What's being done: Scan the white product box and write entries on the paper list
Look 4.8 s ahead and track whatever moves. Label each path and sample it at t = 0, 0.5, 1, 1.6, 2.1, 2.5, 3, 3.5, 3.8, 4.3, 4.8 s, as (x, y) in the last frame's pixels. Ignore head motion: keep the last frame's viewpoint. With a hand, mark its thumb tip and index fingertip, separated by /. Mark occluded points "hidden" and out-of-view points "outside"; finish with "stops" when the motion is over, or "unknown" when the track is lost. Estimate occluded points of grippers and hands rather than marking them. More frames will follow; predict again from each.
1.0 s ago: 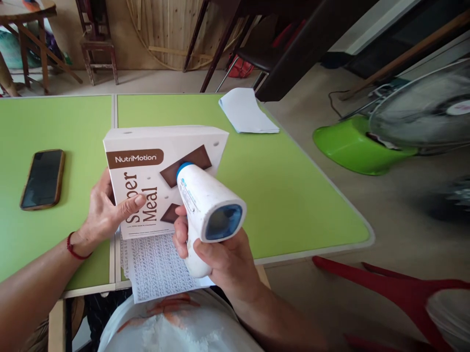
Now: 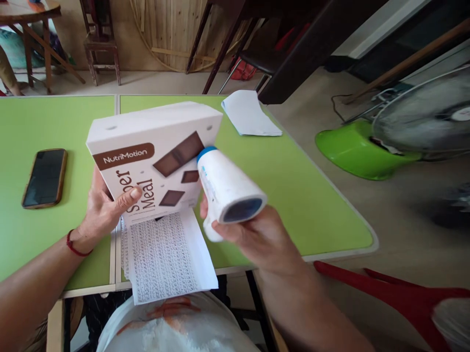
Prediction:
white Super Meal product box: (154, 161) (161, 148) (168, 143) stops
white and blue handheld scanner: (226, 191) (213, 177) (222, 176) stops
black pen: (159, 218) (159, 218) (159, 218) (203, 202) (231, 194) (225, 195) (219, 199) stops
left hand: (141, 190)/(124, 157) (148, 173)/(133, 142) unknown
right hand: (208, 225)/(204, 214) (211, 184)/(215, 174) (204, 195)/(193, 192) (224, 181)/(220, 181) (197, 190)/(196, 191) (194, 188)/(196, 194) (189, 193)/(191, 199) stops

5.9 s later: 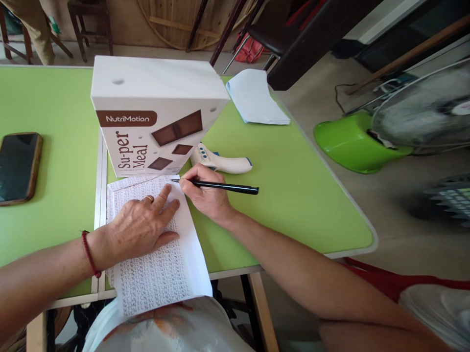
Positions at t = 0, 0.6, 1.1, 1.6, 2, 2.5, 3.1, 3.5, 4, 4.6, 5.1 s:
white Super Meal product box: (155, 117) (155, 117) (155, 117) (155, 123) (151, 118) (160, 145) (165, 151) (162, 150) (159, 149) stops
white and blue handheld scanner: (219, 161) (219, 161) (219, 161) (219, 161) (208, 160) (268, 134) (229, 173) (213, 172) (215, 173) (215, 171) (210, 171)
black pen: (216, 186) (217, 186) (200, 204) (173, 212) (151, 210) stops
left hand: (171, 232)/(172, 205) (171, 232)/(172, 205) (164, 205)/(157, 206) (137, 162)/(115, 120) (135, 157)/(121, 132) (139, 168)/(126, 147) (149, 179)/(136, 155) (149, 176)/(139, 154) (146, 177)/(136, 150) stops
right hand: (183, 179)/(186, 187) (184, 181)/(186, 187) (199, 179)/(192, 181) (195, 193)/(186, 197) (214, 170)/(210, 147) (238, 156)/(240, 143) (195, 197)/(184, 182) (183, 190)/(176, 182) (175, 189)/(167, 179) (177, 189)/(170, 181) (172, 189)/(167, 178)

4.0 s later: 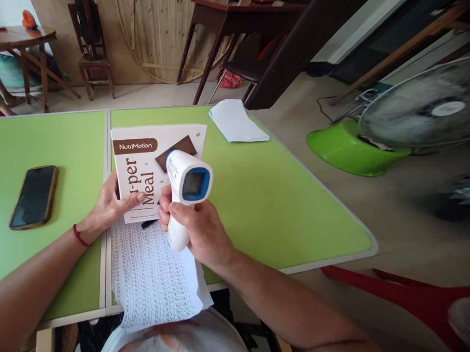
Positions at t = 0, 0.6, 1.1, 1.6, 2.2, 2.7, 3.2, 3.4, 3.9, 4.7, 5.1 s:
white Super Meal product box: (156, 172) (156, 172) (156, 171) (159, 170) (133, 142) (143, 148) stops
white and blue handheld scanner: (187, 192) (187, 190) (186, 190) (236, 148) (204, 173) (210, 179) stops
black pen: (149, 224) (149, 224) (149, 224) (149, 224) (149, 224) (149, 224) (220, 169) (216, 194) (202, 204) stops
left hand: (146, 196)/(137, 174) (147, 194)/(139, 174) (146, 195)/(138, 172) (143, 192)/(136, 170) (127, 177)/(118, 154) unknown
right hand: (167, 204)/(161, 197) (169, 204)/(164, 198) (165, 205)/(162, 196) (206, 182)/(207, 173) (204, 186)/(202, 170) (184, 204)/(178, 203) (198, 186)/(199, 187) (183, 196)/(186, 196) (174, 200)/(180, 206) stops

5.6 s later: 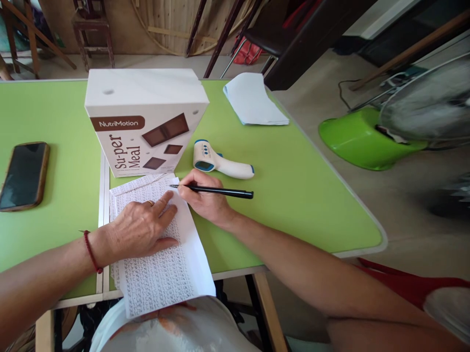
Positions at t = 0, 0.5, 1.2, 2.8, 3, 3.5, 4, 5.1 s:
white Super Meal product box: (146, 122) (146, 122) (146, 122) hidden (140, 124) (159, 147) (160, 152) (160, 153)
white and blue handheld scanner: (220, 163) (220, 163) (220, 163) (220, 163) (208, 157) (269, 132) (210, 174) (202, 174)
black pen: (212, 191) (213, 191) (214, 190) (174, 205) stops
right hand: (181, 185)/(186, 192) (181, 186)/(186, 192) (183, 185)/(188, 190) (206, 174)/(197, 163) (211, 171)/(211, 154) (238, 152)/(241, 142) (184, 201)/(180, 183) (174, 198)/(172, 191)

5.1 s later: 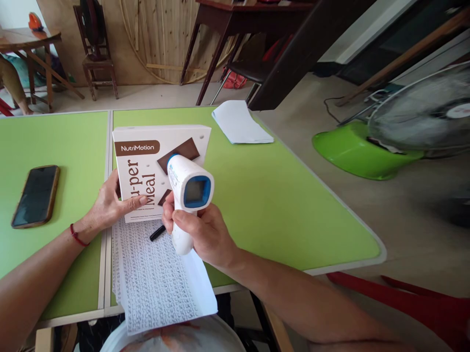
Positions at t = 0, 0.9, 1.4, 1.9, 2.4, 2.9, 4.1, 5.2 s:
white Super Meal product box: (159, 173) (157, 172) (155, 168) (133, 146) (138, 144) stops
white and blue handheld scanner: (188, 194) (188, 194) (197, 190) (200, 176) (201, 177) (205, 182) stops
black pen: (157, 233) (157, 233) (157, 233) (157, 233) (157, 233) (178, 214) (201, 210) (203, 210)
left hand: (150, 199)/(140, 178) (148, 198)/(139, 176) (146, 193)/(135, 171) (127, 174)/(113, 153) (130, 178)/(109, 153) (165, 236)/(157, 235) (173, 256)/(167, 227) (173, 256)/(168, 226)
right hand: (169, 213)/(169, 207) (169, 213)/(169, 203) (179, 213)/(176, 203) (199, 188)/(199, 170) (205, 185)/(200, 169) (198, 201)/(195, 208) (178, 203)/(184, 210) (180, 204)/(186, 210)

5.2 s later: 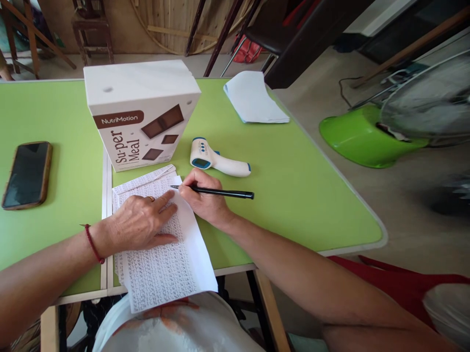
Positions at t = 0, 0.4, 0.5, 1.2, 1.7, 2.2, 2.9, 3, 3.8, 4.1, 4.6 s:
white Super Meal product box: (142, 115) (142, 115) (142, 115) (142, 115) (142, 115) (142, 115) (142, 115) (142, 115) (140, 114) (139, 101) (165, 151)
black pen: (214, 192) (214, 192) (218, 189) (216, 189) (218, 188) (218, 187) (219, 188) (204, 192) (173, 202) (173, 201) (163, 207)
left hand: (175, 238)/(169, 209) (174, 238)/(169, 209) (174, 238)/(169, 209) (174, 238)/(170, 209) (174, 238)/(170, 208) (175, 239)/(170, 208) (174, 238)/(170, 209) (174, 238)/(169, 208) (136, 156)/(117, 128) (134, 155)/(112, 126) (145, 176)/(132, 152)
right hand: (184, 186)/(190, 192) (185, 185)/(191, 191) (186, 184)/(192, 190) (186, 184)/(191, 191) (187, 183)/(191, 189) (187, 183)/(193, 189) (195, 177)/(196, 178) (197, 177)/(194, 177) (184, 196)/(180, 198) (185, 196)/(183, 197) (211, 172)/(207, 160)

